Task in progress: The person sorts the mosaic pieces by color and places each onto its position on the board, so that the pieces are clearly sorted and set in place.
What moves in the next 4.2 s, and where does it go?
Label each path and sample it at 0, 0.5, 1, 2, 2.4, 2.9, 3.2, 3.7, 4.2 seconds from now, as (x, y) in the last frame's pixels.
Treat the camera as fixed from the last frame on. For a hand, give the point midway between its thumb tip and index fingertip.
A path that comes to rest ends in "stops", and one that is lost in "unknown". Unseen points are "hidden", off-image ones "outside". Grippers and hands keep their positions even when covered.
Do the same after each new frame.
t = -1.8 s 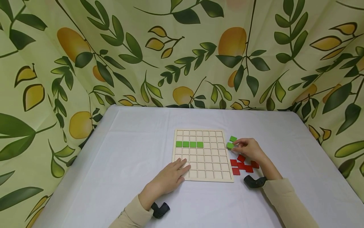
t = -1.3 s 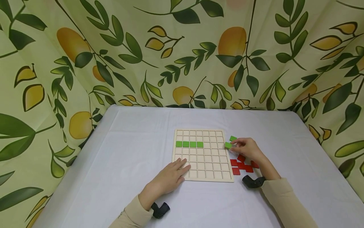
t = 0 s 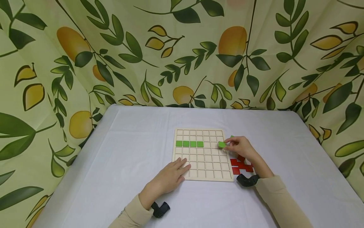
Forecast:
green square mosaic tile: (221, 145) (219, 145) (216, 144) (211, 144) (209, 144) stops
right hand: (227, 146) (224, 146) (222, 146) (215, 145) (214, 145) stops

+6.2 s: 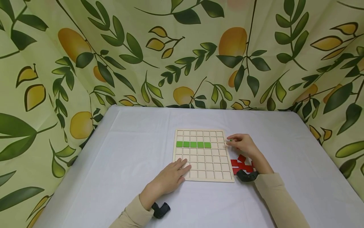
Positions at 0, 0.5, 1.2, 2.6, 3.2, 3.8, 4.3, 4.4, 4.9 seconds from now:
green square mosaic tile: (233, 139) (233, 139) (233, 139) (233, 139) (232, 139) (229, 140) (227, 141) (226, 141) (223, 142)
right hand: (230, 142) (234, 140) (239, 139) (239, 140) (238, 140) (235, 141) (232, 142) (231, 142) (228, 142)

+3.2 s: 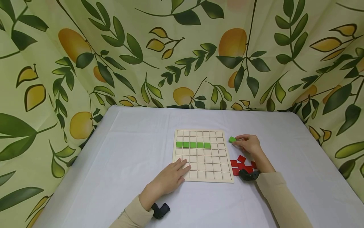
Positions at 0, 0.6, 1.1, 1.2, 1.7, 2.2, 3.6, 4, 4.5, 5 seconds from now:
green square mosaic tile: (232, 140) (229, 141) (227, 141) (226, 141) (223, 143) (220, 144) (215, 146) stops
right hand: (238, 141) (235, 141) (231, 142) (231, 142) (228, 143) (224, 145) (219, 147) stops

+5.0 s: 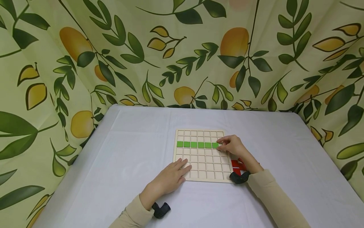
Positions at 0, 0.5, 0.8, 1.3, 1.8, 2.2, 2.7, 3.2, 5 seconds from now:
right hand: (220, 146) (221, 146) (222, 147) (226, 149) (232, 152) (238, 154) (248, 157) (253, 160) (262, 168)

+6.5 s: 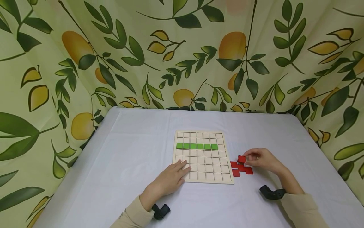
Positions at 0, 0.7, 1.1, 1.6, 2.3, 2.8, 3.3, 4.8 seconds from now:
red square mosaic tile: (242, 159) (233, 158) (228, 159) (223, 158) (216, 156) (211, 156) (206, 155) (191, 153)
right hand: (247, 162) (239, 161) (233, 161) (228, 161) (220, 159) (215, 159) (211, 158) (195, 155)

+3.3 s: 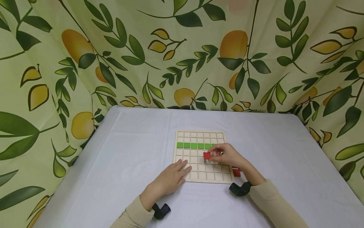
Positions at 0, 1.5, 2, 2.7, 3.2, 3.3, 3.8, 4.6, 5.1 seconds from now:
red square mosaic tile: (207, 155) (191, 153) (187, 151) (183, 151) (180, 152) stops
right hand: (211, 158) (195, 155) (190, 154) (186, 153) (183, 153) (183, 153) (182, 153) (183, 153) (186, 154)

